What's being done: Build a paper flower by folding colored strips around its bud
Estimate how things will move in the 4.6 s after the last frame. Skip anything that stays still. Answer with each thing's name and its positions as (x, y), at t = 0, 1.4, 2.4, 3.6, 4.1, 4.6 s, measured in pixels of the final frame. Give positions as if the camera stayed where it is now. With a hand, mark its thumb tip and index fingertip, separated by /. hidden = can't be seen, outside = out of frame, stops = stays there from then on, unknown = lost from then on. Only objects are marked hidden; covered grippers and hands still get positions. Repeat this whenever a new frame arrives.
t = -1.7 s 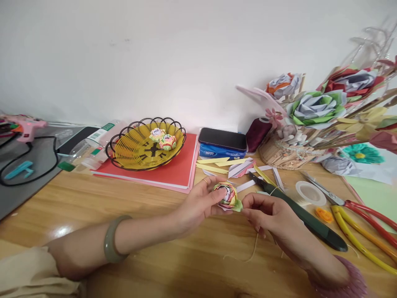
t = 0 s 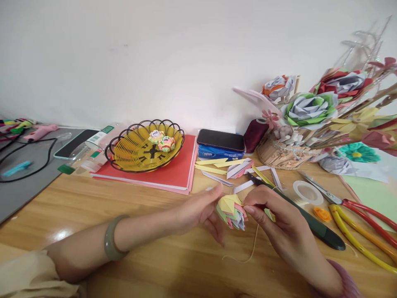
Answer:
small multicolored paper flower: (231, 211) (228, 195) (227, 197) stops
left hand: (222, 183)/(241, 210) (236, 213)/(228, 178) (236, 213)/(227, 186) (238, 216)/(228, 190) (235, 213)/(225, 189) (234, 211)/(223, 188)
right hand: (246, 207)/(245, 215) (237, 204)/(241, 203) (241, 205)/(240, 208) (239, 208)/(238, 211) (239, 207)/(232, 205) (236, 206)/(235, 209)

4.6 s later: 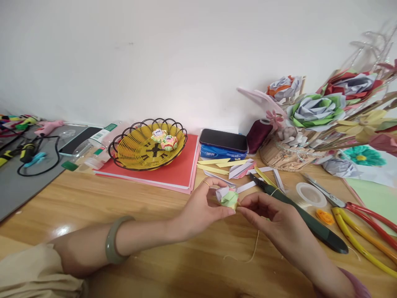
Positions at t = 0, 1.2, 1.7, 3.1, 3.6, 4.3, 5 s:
right hand: (239, 207)/(238, 209) (242, 206)/(242, 210) (241, 205)/(240, 205) (243, 200)/(239, 202) (240, 206)/(236, 208) (241, 205)/(241, 217) (239, 213)/(241, 220)

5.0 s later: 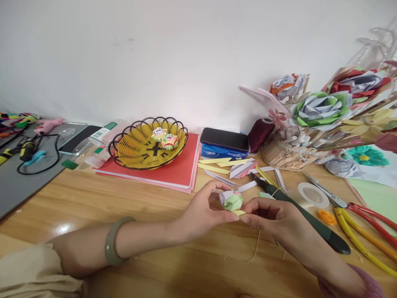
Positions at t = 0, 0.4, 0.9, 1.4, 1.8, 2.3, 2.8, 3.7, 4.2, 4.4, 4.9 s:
small multicolored paper flower: (232, 202) (231, 201) (233, 203) (232, 202) (234, 203) (236, 203) (236, 220) (232, 232) (227, 224) (227, 225) (238, 204)
left hand: (241, 219)/(231, 192) (241, 217)/(231, 191) (243, 221)/(232, 193) (243, 216)/(232, 192) (243, 213)/(234, 193) (235, 200)/(237, 191) (233, 196)/(243, 219) (236, 207)/(242, 240) (221, 193)/(238, 247) (227, 192)/(239, 250) (233, 191)/(246, 205)
right hand: (240, 214)/(243, 220) (240, 211)/(238, 218) (236, 219)/(247, 224) (238, 214)/(243, 219) (237, 214)/(250, 222) (253, 210)/(244, 202) (248, 212)/(233, 208) (241, 215)/(250, 224) (250, 199)/(245, 200) (245, 230)/(236, 206) (242, 211)/(242, 185)

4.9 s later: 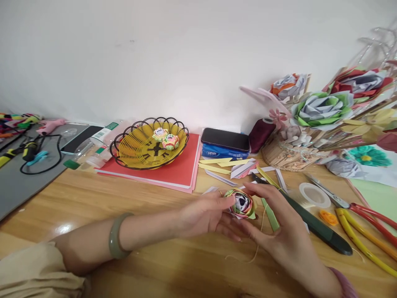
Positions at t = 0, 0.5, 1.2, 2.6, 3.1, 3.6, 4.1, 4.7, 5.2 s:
small multicolored paper flower: (239, 204) (230, 188) (238, 198) (231, 196) stops
left hand: (233, 191)/(247, 205) (227, 185)/(235, 187) (237, 201)/(241, 179) (244, 216)/(237, 179) (241, 216)/(234, 182) (240, 210)/(232, 182) (240, 208)/(232, 185) (240, 210)/(231, 188) (244, 210)/(233, 191)
right hand: (243, 211)/(243, 185) (257, 200)/(254, 196) (251, 205)/(250, 206) (251, 212)/(245, 205) (241, 209)/(241, 209) (245, 201)/(241, 210) (243, 207)/(238, 205) (244, 206)/(239, 207) (246, 208)/(239, 206)

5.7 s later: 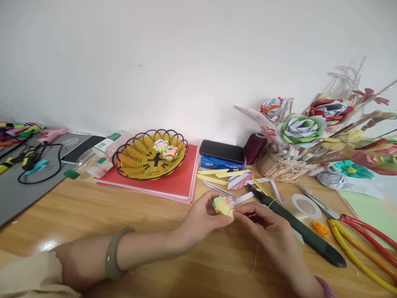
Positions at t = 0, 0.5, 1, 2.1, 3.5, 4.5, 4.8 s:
left hand: (236, 219)/(227, 199) (235, 225)/(226, 200) (232, 226)/(228, 201) (231, 206)/(231, 188) (235, 226)/(230, 201) (237, 225)/(230, 200) (237, 226)/(233, 200)
right hand: (235, 212)/(233, 215) (236, 217)/(232, 222) (236, 218)/(232, 224) (242, 218)/(237, 221) (236, 220)/(227, 223) (237, 218)/(229, 224) (237, 221)/(230, 226)

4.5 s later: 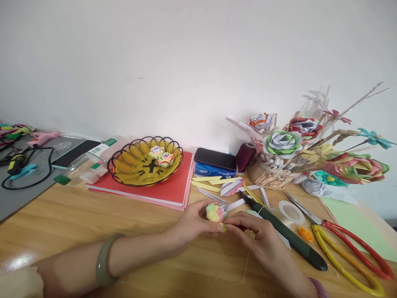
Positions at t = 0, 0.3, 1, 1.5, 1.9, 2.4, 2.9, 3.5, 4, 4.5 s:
left hand: (229, 230)/(222, 206) (229, 231)/(225, 206) (229, 232)/(225, 208) (225, 227)/(227, 209) (227, 227)/(228, 210) (226, 226)/(227, 211) (228, 230)/(227, 212) (229, 232)/(227, 215) (229, 230)/(226, 214) (229, 237)/(227, 209)
right hand: (228, 224)/(221, 229) (228, 226)/(222, 232) (230, 223)/(225, 232) (227, 225)/(226, 230) (225, 228)/(228, 234) (229, 230)/(222, 230) (231, 226)/(229, 232) (229, 227)/(226, 235) (232, 227)/(226, 229) (230, 229)/(231, 239)

